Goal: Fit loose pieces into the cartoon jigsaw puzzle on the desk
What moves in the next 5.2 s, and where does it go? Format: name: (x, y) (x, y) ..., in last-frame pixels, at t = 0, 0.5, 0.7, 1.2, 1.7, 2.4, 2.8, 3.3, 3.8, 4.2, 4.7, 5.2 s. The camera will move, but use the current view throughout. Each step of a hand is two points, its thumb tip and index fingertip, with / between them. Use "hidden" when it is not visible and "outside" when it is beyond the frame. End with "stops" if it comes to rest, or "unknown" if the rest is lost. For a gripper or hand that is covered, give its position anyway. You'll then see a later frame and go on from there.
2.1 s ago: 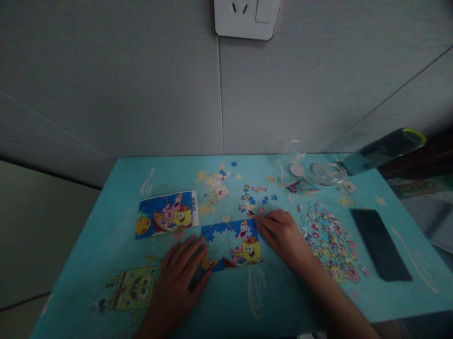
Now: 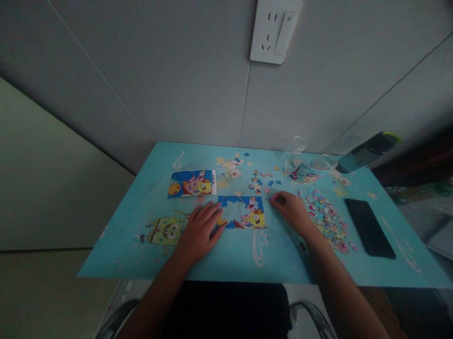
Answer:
small pink and blue puzzle piece: (269, 197) (251, 201) (250, 204) (251, 206) (248, 208) (281, 202) (279, 201) (273, 196) stops
left hand: (222, 227)/(224, 212) (222, 227)/(223, 207) (222, 227)/(224, 211) (244, 230)/(250, 218) (246, 233)/(253, 220) (245, 232)/(252, 221) (244, 232)/(253, 222) (244, 228)/(252, 221) (247, 228)/(252, 221) (247, 231)/(253, 221) (246, 231)/(253, 224) (243, 238)/(250, 231)
right hand: (273, 201)/(272, 201) (252, 209)/(250, 210) (253, 210)/(249, 210) (256, 207)/(250, 207) (250, 212)/(246, 209) (277, 197)/(275, 198) (276, 196)/(273, 196) (272, 193)/(270, 189) (272, 188)/(271, 184) (271, 175)/(271, 176) (267, 179)/(266, 180) (264, 177)/(266, 176)

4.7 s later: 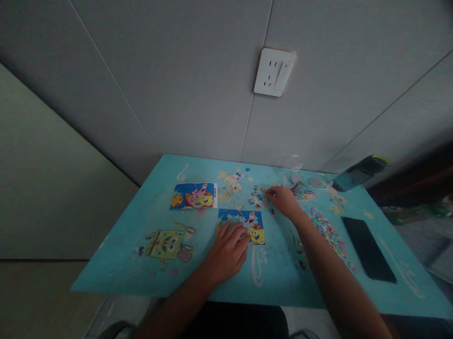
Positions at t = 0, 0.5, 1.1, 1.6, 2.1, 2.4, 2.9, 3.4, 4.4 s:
small pink puzzle piece: hidden hidden hidden (261, 195) (258, 206) (248, 221) (253, 221) (250, 222) (249, 222)
left hand: (246, 247)/(253, 239) (243, 254)/(250, 247) (233, 254)/(241, 248) (241, 257)/(247, 252) (242, 258)/(249, 249) (243, 244)/(249, 235) (244, 240)/(250, 227) stops
right hand: (267, 194)/(266, 195) (264, 192)/(266, 191) (269, 195)/(266, 191) (261, 193)/(264, 194) (264, 206)/(260, 206) (251, 225)/(247, 225) (259, 224)/(254, 221) (256, 226)/(253, 224) (255, 227)/(251, 224)

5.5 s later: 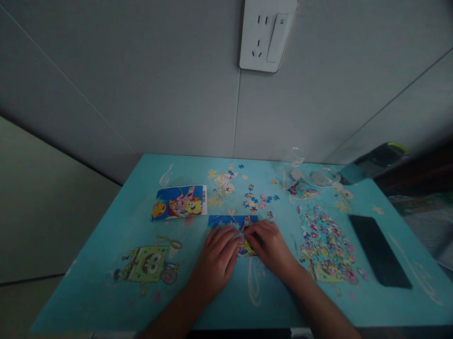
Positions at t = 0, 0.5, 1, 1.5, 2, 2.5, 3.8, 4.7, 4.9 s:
small pink puzzle piece: (242, 234) (238, 246) hidden hidden hidden hidden hidden hidden hidden
small pink puzzle piece: hidden hidden hidden hidden (263, 205) (260, 208) (242, 231) stops
left hand: (233, 250)/(244, 240) (235, 250)/(239, 249) (230, 227)/(235, 221) (227, 210)/(232, 204) (225, 209)/(228, 204) (225, 208)/(231, 203) (236, 248)/(245, 240) stops
right hand: (248, 236)/(247, 238) (244, 248)/(242, 249) (259, 226)/(253, 222) (276, 211)/(274, 207) (266, 211)/(264, 206) (265, 211)/(264, 211) (248, 232)/(244, 233) stops

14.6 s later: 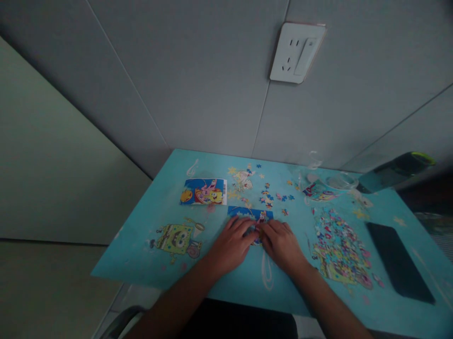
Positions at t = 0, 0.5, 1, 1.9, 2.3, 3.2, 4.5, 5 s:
left hand: (250, 241)/(261, 235) (254, 241)/(260, 235) (255, 242)/(259, 237) (223, 240)/(233, 232) stops
right hand: (264, 235)/(258, 229) (263, 233)/(257, 230) (263, 231)/(259, 230) (273, 225)/(266, 222) (274, 221)/(268, 217) (249, 203)/(247, 203) (293, 210)/(291, 209) (282, 207)/(278, 204)

